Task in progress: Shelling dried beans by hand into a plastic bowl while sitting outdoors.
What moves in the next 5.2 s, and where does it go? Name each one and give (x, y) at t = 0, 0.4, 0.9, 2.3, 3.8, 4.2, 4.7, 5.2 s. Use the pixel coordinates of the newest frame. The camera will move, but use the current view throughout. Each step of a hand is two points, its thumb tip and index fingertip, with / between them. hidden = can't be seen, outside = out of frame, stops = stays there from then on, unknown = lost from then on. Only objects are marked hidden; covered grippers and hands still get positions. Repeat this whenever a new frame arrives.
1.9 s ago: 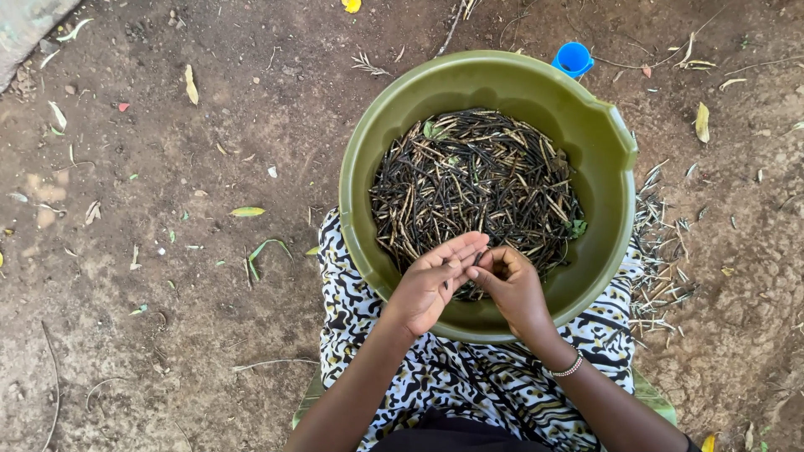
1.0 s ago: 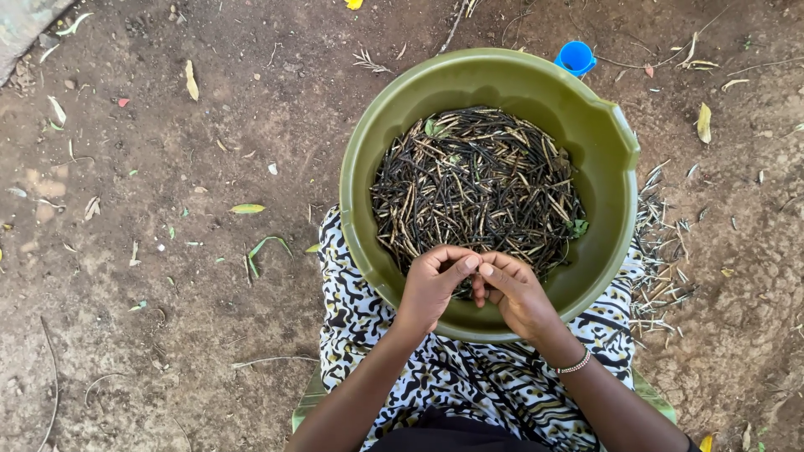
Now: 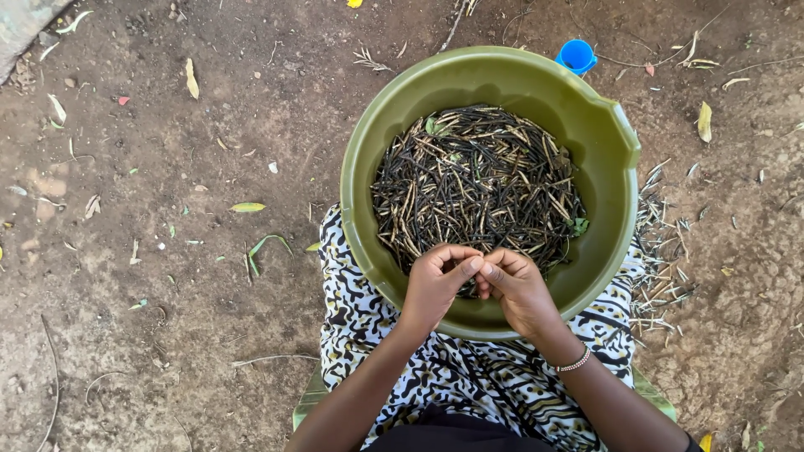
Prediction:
dried bean pod: (482, 262) (482, 261) (473, 261) hidden (473, 282) (472, 287) (493, 278) (478, 273)
left hand: (481, 259)/(482, 258) (479, 257)/(481, 259) (461, 247)/(478, 251) (483, 287)/(487, 228) (461, 249)/(483, 247) (463, 250)/(483, 250) (460, 246)/(485, 252) (446, 239)/(483, 241)
right hand: (482, 265)/(479, 268) (489, 255)/(482, 268) (482, 259)/(480, 267) (497, 250)/(459, 262) (479, 278)/(472, 259) (475, 284)/(465, 263) (489, 281)/(477, 257) (485, 278)/(456, 262)

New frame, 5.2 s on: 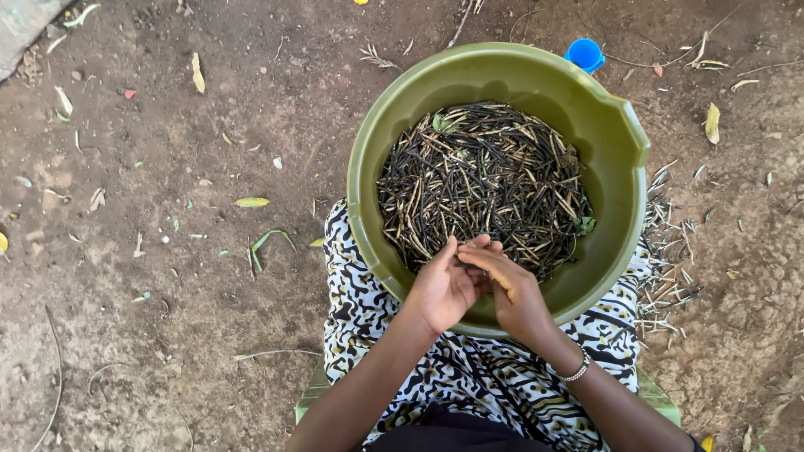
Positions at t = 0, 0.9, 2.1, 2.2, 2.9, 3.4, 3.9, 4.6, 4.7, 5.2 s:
dried bean pod: (482, 268) (453, 258) hidden hidden hidden hidden hidden hidden hidden hidden
left hand: (450, 234)/(487, 236) (435, 235)/(464, 232) (470, 241)/(467, 249) (472, 239)/(469, 244) (496, 264)/(491, 267) (492, 246)/(503, 254) (496, 255)/(498, 253) (487, 252)/(489, 256) (486, 248)/(488, 256) (483, 245)/(484, 255)
right hand: (489, 273)/(460, 256) (520, 236)/(504, 223) (541, 216)/(530, 208) (540, 215)/(529, 208) (503, 241)/(501, 241) (508, 237)/(495, 236) (504, 245)/(494, 244) (496, 251)/(498, 242) (495, 253)/(499, 241) (506, 239)/(495, 236)

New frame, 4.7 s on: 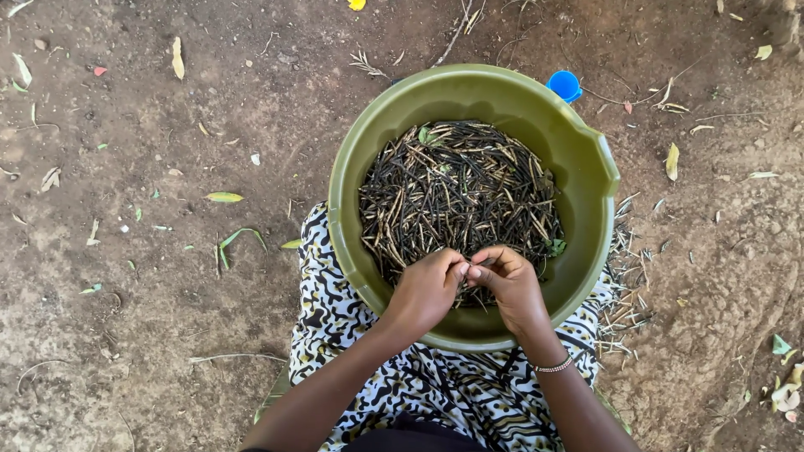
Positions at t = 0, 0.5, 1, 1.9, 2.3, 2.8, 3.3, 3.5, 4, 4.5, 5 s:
dried bean pod: (469, 264) (472, 264) (472, 266) (471, 264) (470, 266) (479, 262) (490, 262) (477, 258) (476, 256) (487, 252) (503, 254)
left hand: (463, 264)/(463, 273) (460, 261)/(460, 271) (470, 276)/(468, 269) (461, 261)/(470, 273) (463, 263)/(471, 275) (470, 272)/(472, 271) (463, 267)/(471, 268) (458, 259)/(466, 263) (466, 263)/(474, 275) (468, 277)/(469, 270) (456, 262)/(465, 256)
right hand: (470, 269)/(475, 258) (482, 257)/(471, 253) (479, 262)/(477, 260) (476, 262)/(468, 257) (472, 264)/(470, 261) (496, 251)/(492, 265) (476, 265)/(474, 259) (468, 272)/(470, 254) (474, 263)/(475, 257) (477, 258)/(474, 256) (482, 259)/(477, 254)

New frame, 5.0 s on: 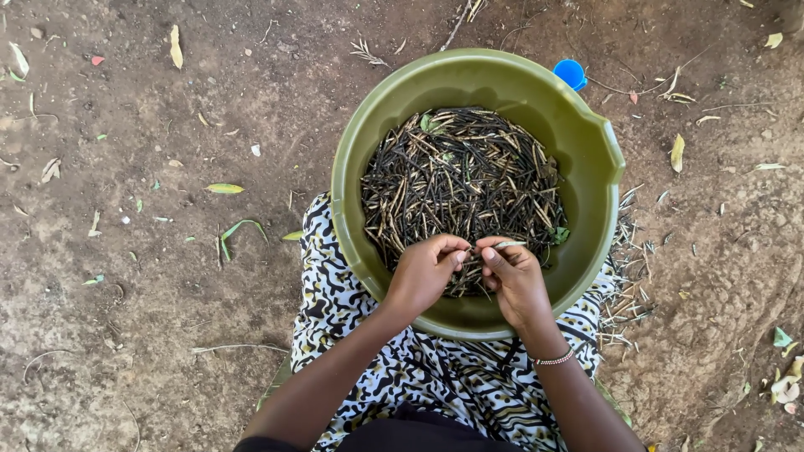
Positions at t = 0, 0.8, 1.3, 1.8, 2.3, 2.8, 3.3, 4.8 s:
dried bean pod: (506, 245) (504, 248) (479, 259) (476, 252) (458, 275) hidden hidden hidden
left hand: (459, 253)/(468, 247) (462, 266)/(469, 254) (448, 239)/(453, 231) (438, 237)/(444, 229) (433, 237)/(439, 229) (435, 240)/(438, 230) (430, 231)/(433, 222) (471, 263)/(474, 258)
right hand: (484, 250)/(480, 246) (483, 251)/(484, 247) (477, 264)/(474, 259) (470, 267)/(472, 258) (462, 283)/(458, 275) (548, 236)/(540, 232) (622, 275)/(642, 265) (492, 247)/(486, 243)

